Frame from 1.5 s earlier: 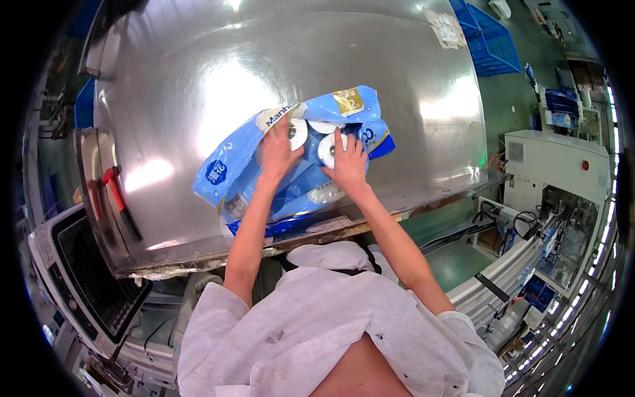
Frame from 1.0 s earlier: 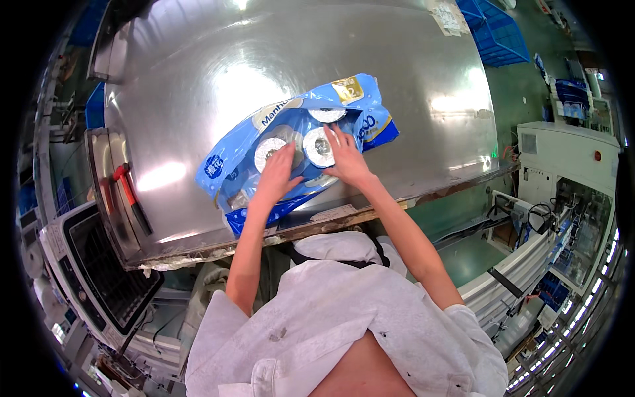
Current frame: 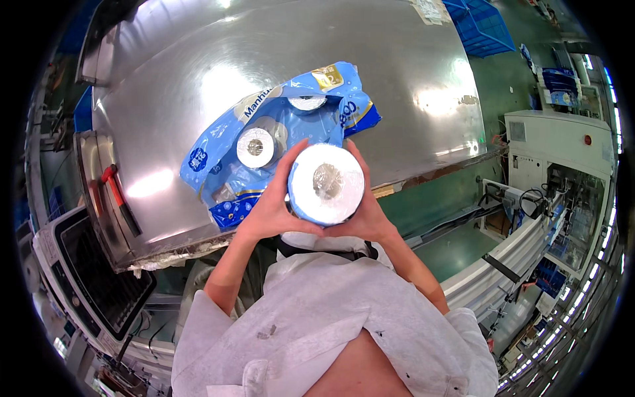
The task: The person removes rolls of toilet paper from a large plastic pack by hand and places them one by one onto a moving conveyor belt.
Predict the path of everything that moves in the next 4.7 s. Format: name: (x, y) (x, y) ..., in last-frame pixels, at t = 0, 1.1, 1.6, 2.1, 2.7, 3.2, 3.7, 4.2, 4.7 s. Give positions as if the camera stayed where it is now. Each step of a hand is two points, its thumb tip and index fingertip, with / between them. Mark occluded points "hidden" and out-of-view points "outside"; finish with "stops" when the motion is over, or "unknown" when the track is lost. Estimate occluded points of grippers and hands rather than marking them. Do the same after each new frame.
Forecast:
blue-wrapped toilet paper roll: (325, 185) (321, 183) (40, 140) hidden hidden hidden hidden hidden hidden
blue-wrapped toilet paper roll: (255, 148) (255, 148) (255, 148) (255, 148) (302, 161) (402, 168) (467, 270) (419, 364) (452, 340)
blue-wrapped toilet paper roll: (307, 101) (307, 101) (307, 101) (307, 101) (307, 101) (307, 101) (324, 97) (339, 93) (468, 275)
left hand: (324, 235)/(303, 141) (325, 194)/(299, 149) (44, 171)/(51, 145) (250, 181)/(241, 160) (298, 193)/(282, 142) (281, 141)/(267, 116) (295, 95)/(284, 74) (339, 94)/(316, 68) (469, 295)/(480, 243)
right hand: (320, 231)/(350, 144) (342, 178)/(343, 143) (307, 197)/(298, 177) (291, 165)/(292, 138) (305, 199)/(317, 126) (428, 178)/(398, 151) (465, 284)/(465, 263) (420, 360)/(419, 373) (436, 331)/(442, 333)

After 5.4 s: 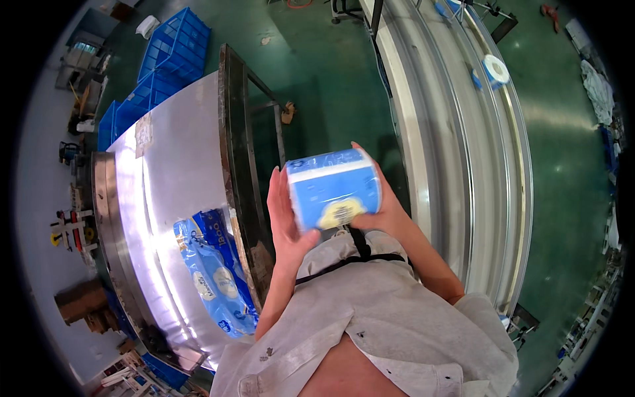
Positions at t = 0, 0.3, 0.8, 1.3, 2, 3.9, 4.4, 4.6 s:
large blue plastic pack: (216, 270) (216, 270) (216, 270) (230, 273) (229, 253) (215, 261) stops
blue-wrapped toilet paper roll: (334, 189) (400, 160) (477, 122) hidden hidden hidden hidden hidden
blue-wrapped toilet paper roll: hidden hidden hidden hidden hidden (190, 259) (211, 234) (365, 148)
blue-wrapped toilet paper roll: hidden hidden hidden hidden hidden (209, 281) (217, 250) (241, 226)
left hand: (317, 231)/(274, 172) (326, 236)/(317, 185) (314, 223)/(310, 201) (237, 274)/(236, 268) (195, 222)/(196, 217) (207, 292)/(204, 289) (208, 275)/(210, 255) (239, 252)/(213, 228)
right hand: (348, 225)/(354, 150) (443, 170)/(416, 147) (470, 126)/(490, 113) (237, 168)/(229, 166) (225, 224)/(226, 216) (198, 239)/(197, 233) (245, 231)/(237, 180) (370, 167)/(401, 123)

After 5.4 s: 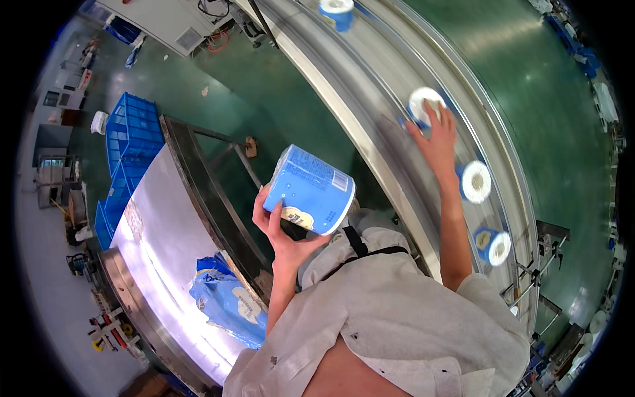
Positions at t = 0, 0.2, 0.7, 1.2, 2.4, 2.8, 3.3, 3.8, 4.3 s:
large blue plastic pack: (230, 301) (230, 301) (230, 301) (230, 301) (230, 301) (230, 301) (247, 306) (248, 343) (299, 383)
blue-wrapped toilet paper roll: (424, 109) (393, 68) (393, 68) hidden hidden hidden hidden hidden hidden
blue-wrapped toilet paper roll: (310, 191) (327, 194) (334, 187) (331, 193) (487, 105) (446, 74) (333, 9) hidden hidden
left hand: (331, 226)/(277, 203) (339, 227)/(295, 210) (317, 218)/(304, 178) (289, 202)/(305, 183) (300, 223)/(298, 212) (285, 246)/(275, 235) (283, 301)/(274, 301) (267, 349)/(273, 346) (307, 368)/(324, 381)
right hand: (409, 128)/(426, 104) (376, 182)/(350, 142) (354, 218)/(362, 128) (343, 238)/(352, 155) (476, 120)/(502, 98) (442, 92)/(461, 76) (267, 271)/(257, 261) (273, 324)/(260, 336) (302, 374)/(309, 377)

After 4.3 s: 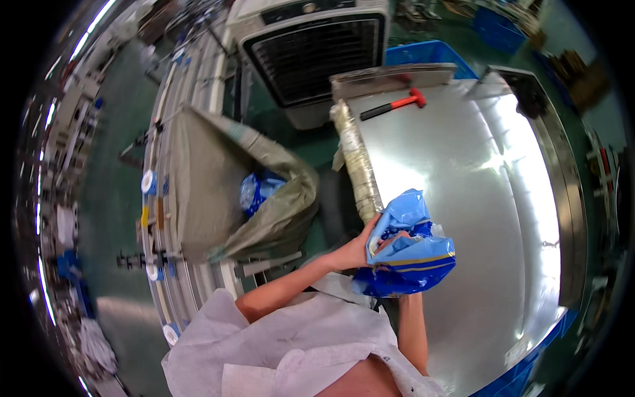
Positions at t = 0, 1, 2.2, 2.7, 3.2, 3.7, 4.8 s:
large blue plastic pack: (407, 248) (284, 219) hidden hidden hidden hidden hidden
left hand: (387, 263)/(382, 211) (282, 196)/(276, 186) (389, 179)/(389, 164) outside outside outside outside
right hand: (400, 253)/(395, 239) (371, 210)/(386, 184) (393, 391)/(400, 393) outside (340, 382)/(342, 380) outside outside

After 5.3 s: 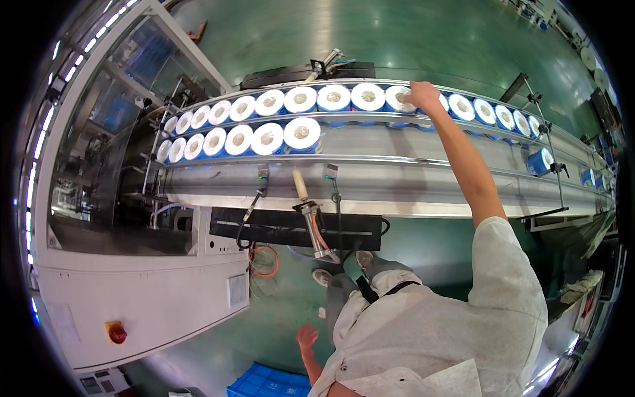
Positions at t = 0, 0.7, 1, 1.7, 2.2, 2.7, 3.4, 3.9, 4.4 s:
blue-wrapped toilet paper roll: (430, 103) (427, 104) (427, 105) (423, 84) (479, 115) (454, 142) hidden hidden hidden
left hand: (308, 327)/(307, 321) (334, 328)/(336, 323) (325, 324)/(322, 319) (335, 335)/(335, 330) (316, 311)/(316, 307) (314, 315)/(314, 310) (348, 368)/(349, 366) (325, 395)/(327, 391) outside
right hand: (408, 98)/(413, 89) (403, 99)/(417, 101) (405, 99)/(415, 99) (442, 79)/(447, 74) (500, 123)/(505, 121) (465, 143)/(474, 136) (314, 368)/(307, 363) (348, 302)/(352, 301) outside

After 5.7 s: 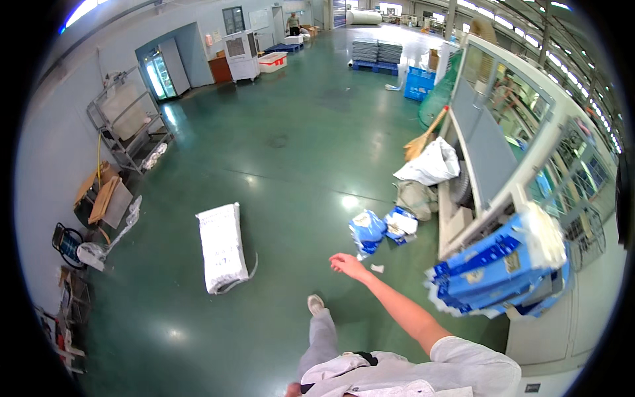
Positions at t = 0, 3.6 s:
left hand: (300, 379)/(303, 381) (358, 59)/(358, 60)
right hand: (334, 261)/(331, 261) (386, 18)/(387, 17)

